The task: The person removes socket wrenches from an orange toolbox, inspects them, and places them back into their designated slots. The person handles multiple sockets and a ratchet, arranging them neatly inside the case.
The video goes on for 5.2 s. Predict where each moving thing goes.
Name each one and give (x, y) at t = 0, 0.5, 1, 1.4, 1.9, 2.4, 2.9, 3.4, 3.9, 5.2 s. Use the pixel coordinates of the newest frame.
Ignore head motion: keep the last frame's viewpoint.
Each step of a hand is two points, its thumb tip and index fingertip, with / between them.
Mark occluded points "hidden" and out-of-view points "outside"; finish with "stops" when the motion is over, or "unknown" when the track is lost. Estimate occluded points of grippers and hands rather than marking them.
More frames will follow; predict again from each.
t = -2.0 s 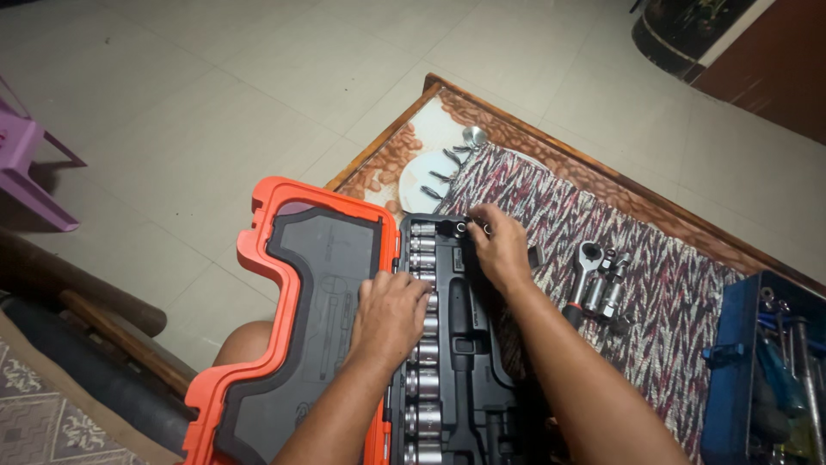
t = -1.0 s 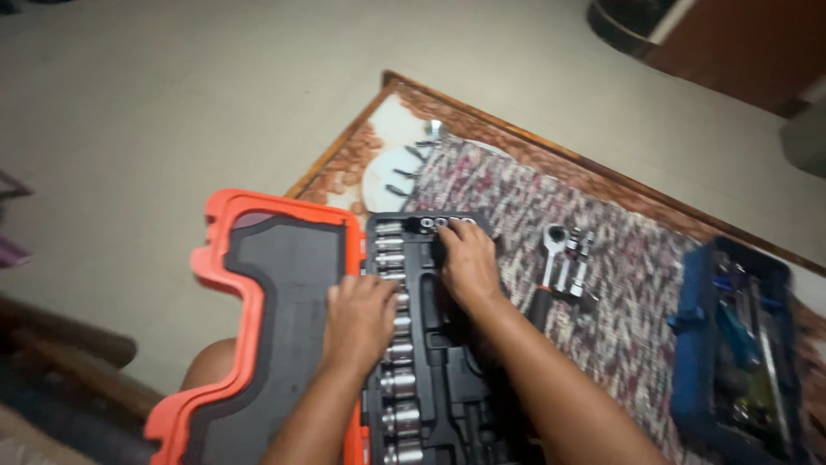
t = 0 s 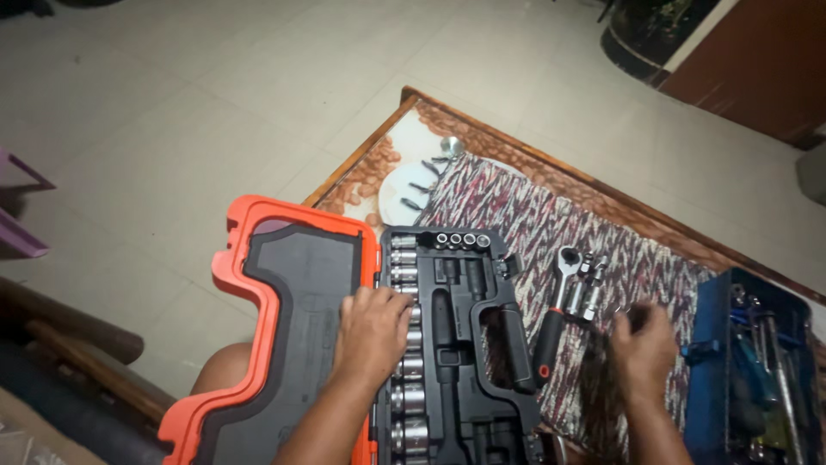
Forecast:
small chrome socket: (632, 318) (431, 239) (427, 237) (423, 239) (489, 257) (480, 256) hidden hidden hidden hidden
right hand: (619, 314)/(637, 307) (440, 245)/(444, 226) (439, 243)/(440, 227) (427, 243)/(427, 237) (486, 254)/(492, 252) (474, 260)/(482, 243) (465, 246)/(471, 235) (453, 247)/(458, 236) (445, 234)/(448, 233) (458, 237)/(457, 234)

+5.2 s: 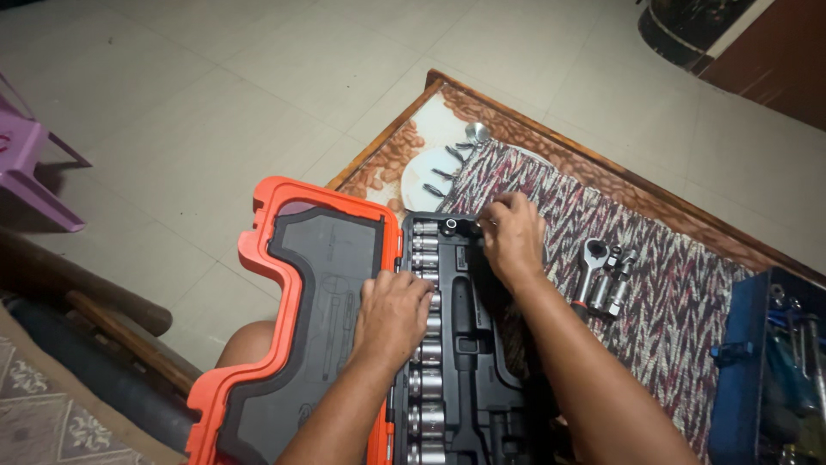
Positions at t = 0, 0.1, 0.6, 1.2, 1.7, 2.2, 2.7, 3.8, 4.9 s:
small chrome socket: (450, 225) (450, 225) (450, 225) (451, 224) (514, 222) (482, 231) hidden (462, 230) (462, 230)
small chrome socket: (479, 225) (475, 226) (464, 227) (464, 227) (464, 227) (464, 227) (465, 228) (447, 227) (447, 227)
right hand: (481, 225)/(480, 223) (479, 225)/(479, 221) (483, 228)/(477, 219) (449, 233)/(454, 219) (499, 218)/(510, 212) (479, 235)/(486, 223) (467, 238)/(471, 229) (484, 235)/(484, 224) (516, 228)/(503, 220)

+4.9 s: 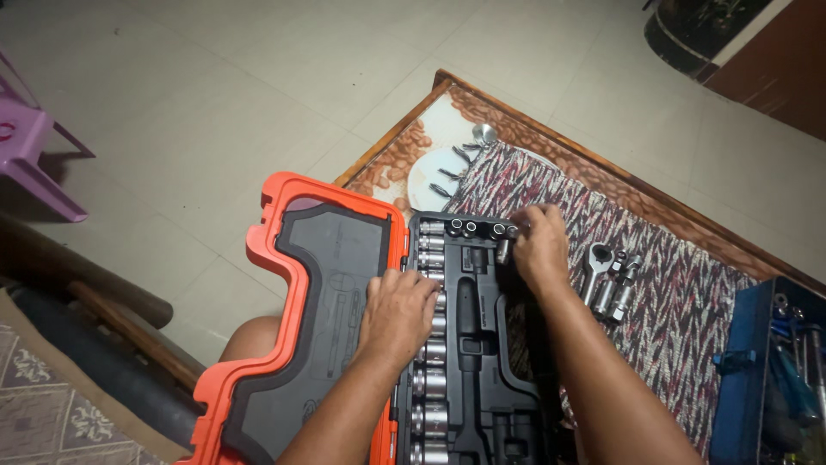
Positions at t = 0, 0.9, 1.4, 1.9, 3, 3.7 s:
small chrome socket: (456, 225) (458, 222) (497, 204) (487, 228) hidden hidden
right hand: (524, 228)/(511, 220) (463, 230)/(462, 220) (497, 205)/(502, 201) (485, 228)/(487, 220) (461, 229)/(458, 221) (486, 222)/(484, 220)

